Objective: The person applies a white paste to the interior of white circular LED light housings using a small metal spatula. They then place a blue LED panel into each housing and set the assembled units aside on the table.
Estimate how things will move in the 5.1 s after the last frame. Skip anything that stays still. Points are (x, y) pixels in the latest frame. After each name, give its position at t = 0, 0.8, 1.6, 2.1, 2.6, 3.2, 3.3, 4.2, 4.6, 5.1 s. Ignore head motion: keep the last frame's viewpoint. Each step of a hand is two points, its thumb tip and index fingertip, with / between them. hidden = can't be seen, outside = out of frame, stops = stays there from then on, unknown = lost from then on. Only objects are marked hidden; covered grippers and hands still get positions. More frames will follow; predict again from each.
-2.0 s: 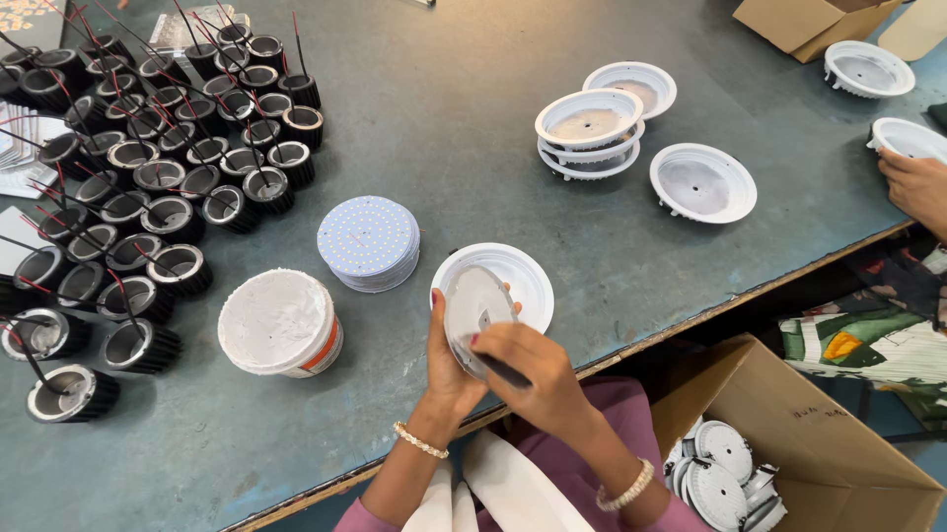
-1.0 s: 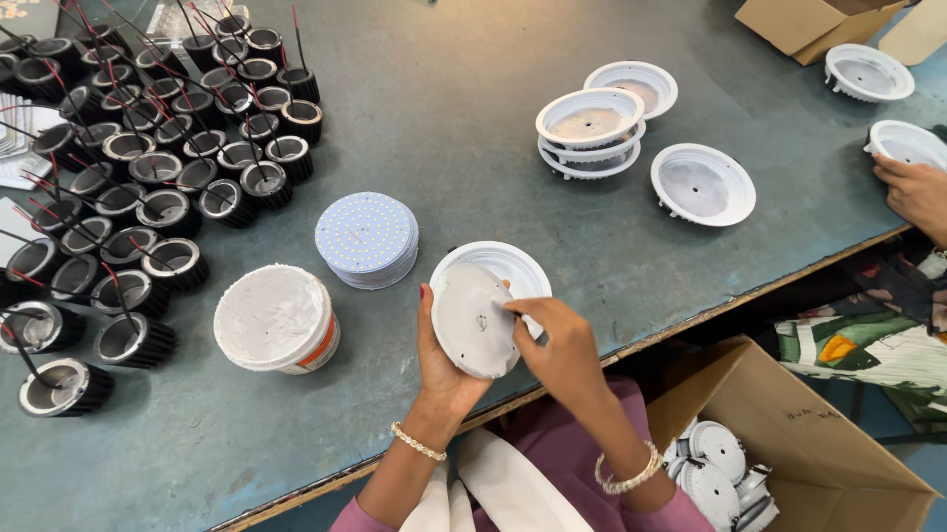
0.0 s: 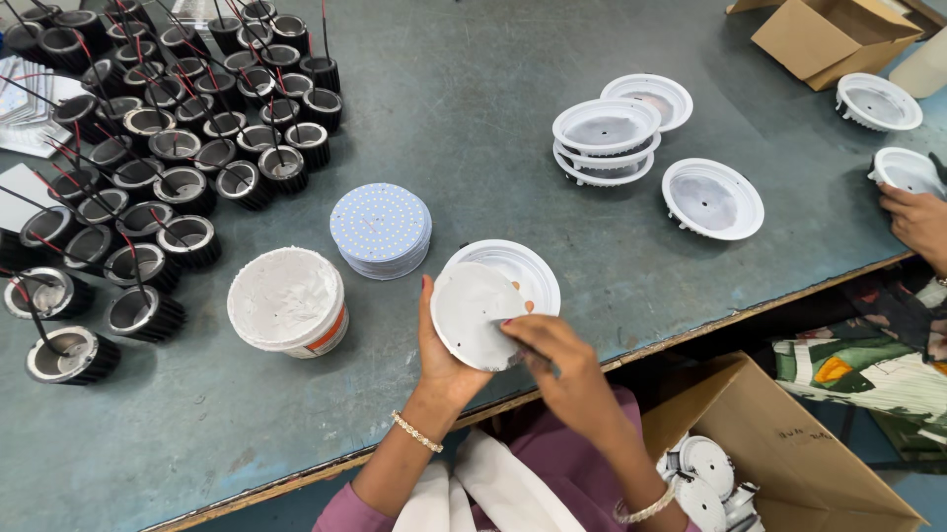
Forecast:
round blue LED panel: (476, 315) (398, 303) (396, 286) (381, 295) (361, 278) (369, 274) stops
small metal spatula: (519, 343) (326, 264) (301, 267) (325, 250) (460, 261) (444, 260) (442, 258) (427, 269) (421, 276) (461, 308)
left hand: (420, 279)/(492, 268) (388, 261)/(444, 248) (401, 260)/(459, 254) (390, 257)/(452, 247) (379, 259)/(442, 246) (393, 261)/(456, 252) (397, 261)/(457, 253) (409, 265)/(466, 259) (402, 259)/(462, 256) (378, 254)/(453, 247)
right hand: (529, 359)/(507, 328) (350, 262)/(338, 244) (303, 261)/(288, 241) (334, 248)/(333, 230) (477, 279)/(465, 254) (466, 272)/(456, 252) (459, 270)/(449, 248) (440, 296)/(432, 272) (434, 300)/(422, 272) (470, 326)/(449, 296)

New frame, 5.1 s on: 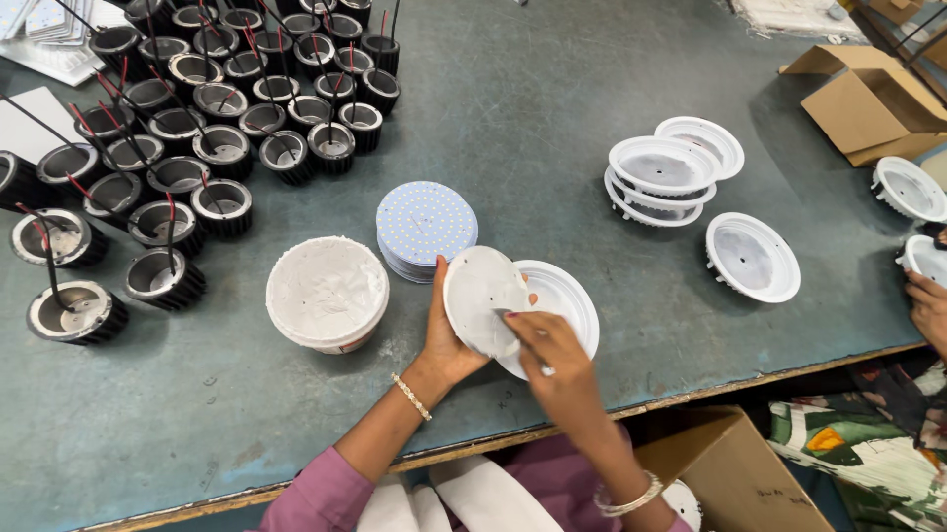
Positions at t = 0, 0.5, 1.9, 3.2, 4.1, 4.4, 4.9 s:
round blue LED panel: (485, 300) (607, 320) (636, 86) (751, 25) hidden hidden hidden
white circular light housing: (542, 318) (542, 318) (619, 89) (751, 28) hidden hidden hidden
small metal spatula: (518, 330) (664, 327) (690, 319) (613, 211) (352, 292) (329, 294) (342, 248)
white circular light housing: (663, 167) (663, 167) (663, 167) (519, 371) (482, 376) stops
left hand: (433, 256)/(510, 261) (575, 323)/(558, 271) (606, 104)/(596, 85) (476, 338)/(462, 353) (376, 333)/(277, 302) (377, 332)/(279, 303) (370, 337)/(279, 314)
right hand: (522, 348)/(511, 316) (664, 331)/(661, 314) (691, 320)/(680, 313) (624, 220)/(621, 206) (367, 292)/(353, 289) (342, 307)/(314, 286) (339, 254)/(336, 222)

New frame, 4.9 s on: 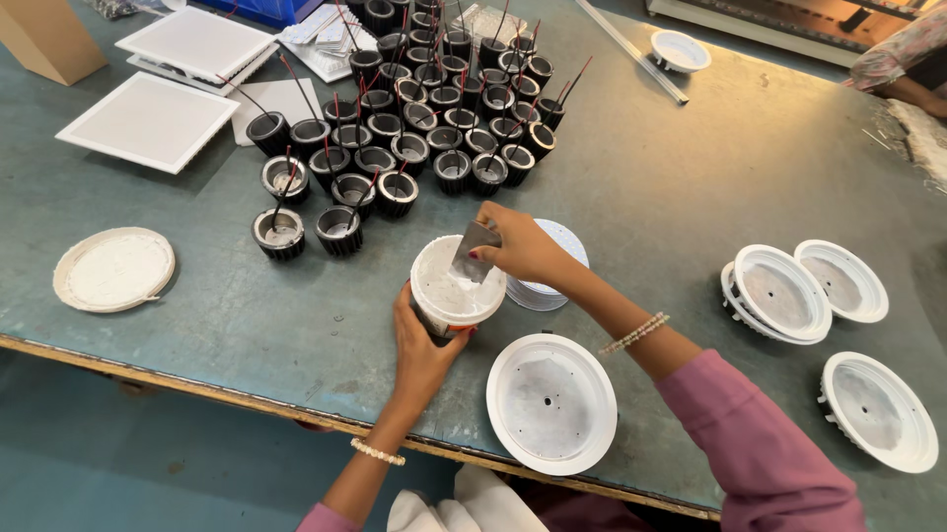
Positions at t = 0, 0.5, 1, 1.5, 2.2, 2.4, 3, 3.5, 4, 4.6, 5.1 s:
small metal spatula: (476, 251) (550, 292) (566, 372) (577, 410) (633, 396) (626, 404) (601, 473) (624, 433) (617, 460) (640, 404) (631, 413)
white circular light housing: (550, 403) (550, 403) (557, 397) (565, 401) (620, 430) (623, 427) (621, 411) (631, 413) (640, 419) (630, 419) (614, 409)
left hand: (470, 331)/(412, 283) (497, 381)/(483, 393) (511, 364)/(494, 389) (519, 362)/(499, 389) (599, 389)/(577, 402) (608, 382)/(587, 390) (606, 350)/(580, 366) (615, 356)/(587, 375) (614, 373)/(593, 393) (604, 371)/(578, 390) (594, 364)/(572, 382)
right hand: (473, 255)/(480, 229) (562, 294)/(577, 281) (577, 407)/(567, 374) (600, 438)/(587, 416) (626, 393)/(625, 382) (617, 406)/(620, 378) (604, 469)/(591, 456) (627, 447)/(625, 418) (615, 464)/(611, 437) (638, 409)/(637, 389) (629, 420)/(629, 399)

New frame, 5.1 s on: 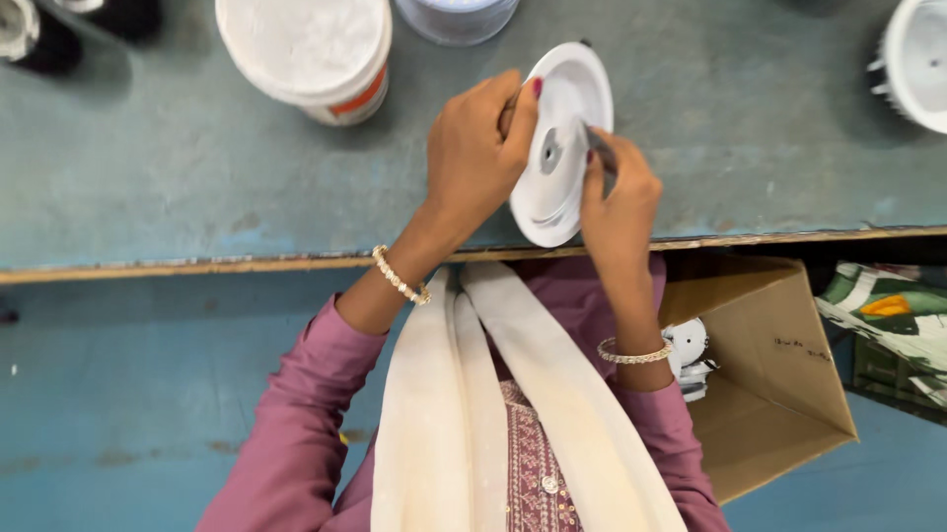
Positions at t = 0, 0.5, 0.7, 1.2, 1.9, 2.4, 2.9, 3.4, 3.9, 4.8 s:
small metal spatula: (598, 149) (603, 136) (606, 137) (567, 148) (565, 153) (553, 161) (557, 160) (571, 151) (543, 181) (515, 127)
white circular light housing: (559, 145) (560, 139) (563, 141) (509, 151) (509, 151) (509, 151) (509, 151) (509, 151) (488, 152) (486, 149)
left hand: (532, 86)/(507, 122) (546, 83)/(520, 122) (550, 88)/(524, 127) (447, 235)/(457, 235) (467, 335)/(476, 342) (464, 339)/(462, 344) (486, 306)/(472, 313) (435, 124)/(427, 155) (445, 113)/(434, 146) (449, 113)/(433, 151)
right hand: (595, 159)/(595, 131) (601, 148)/(602, 120) (605, 150)/(602, 123) (570, 166)/(568, 132) (568, 169)/(567, 131) (558, 179)/(557, 143) (560, 178)/(558, 141) (571, 155)/(562, 131) (563, 199)/(541, 171) (529, 136)/(500, 119)

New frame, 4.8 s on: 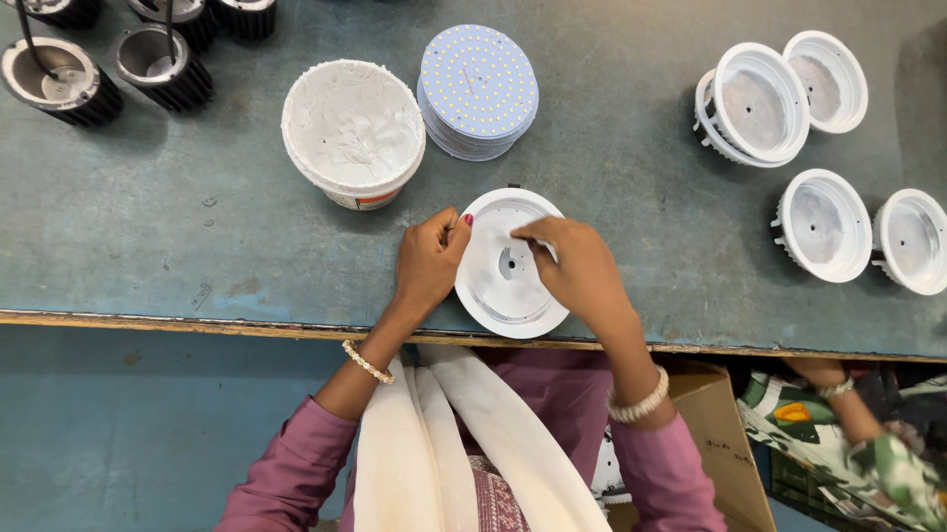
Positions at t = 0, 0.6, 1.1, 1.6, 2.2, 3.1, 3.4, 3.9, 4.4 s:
small metal spatula: (528, 241) (542, 287) (501, 252) (512, 248) (525, 243) (548, 258) (552, 256) (506, 251) (555, 233)
right hand: (539, 250)/(516, 233) (551, 295)/(543, 279) (500, 265)/(497, 252) (545, 332)/(503, 311) (534, 255)/(520, 232) (542, 261)/(526, 242) (552, 262)/(539, 245) (505, 259)/(491, 233) (560, 243)/(546, 224)

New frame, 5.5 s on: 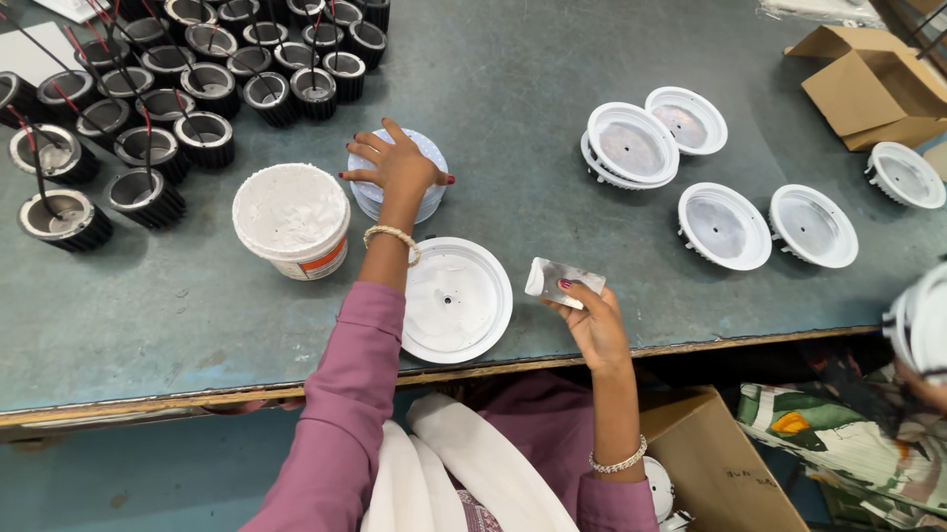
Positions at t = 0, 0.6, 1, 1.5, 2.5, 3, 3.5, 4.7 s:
small metal spatula: (564, 284) (503, 285) (506, 279) (476, 282) stops
round blue LED panel: (398, 171) (438, 146) (362, 205) (10, 317) outside outside outside (102, 379)
left hand: (452, 180)/(381, 120) (405, 134)/(445, 120) (322, 254)/(354, 207) outside outside outside outside (76, 412)/(37, 372)
right hand: (569, 282)/(558, 272) (500, 282)/(497, 282) (503, 279)/(503, 277) (493, 256)/(495, 244) outside outside outside (128, 361)/(119, 345)

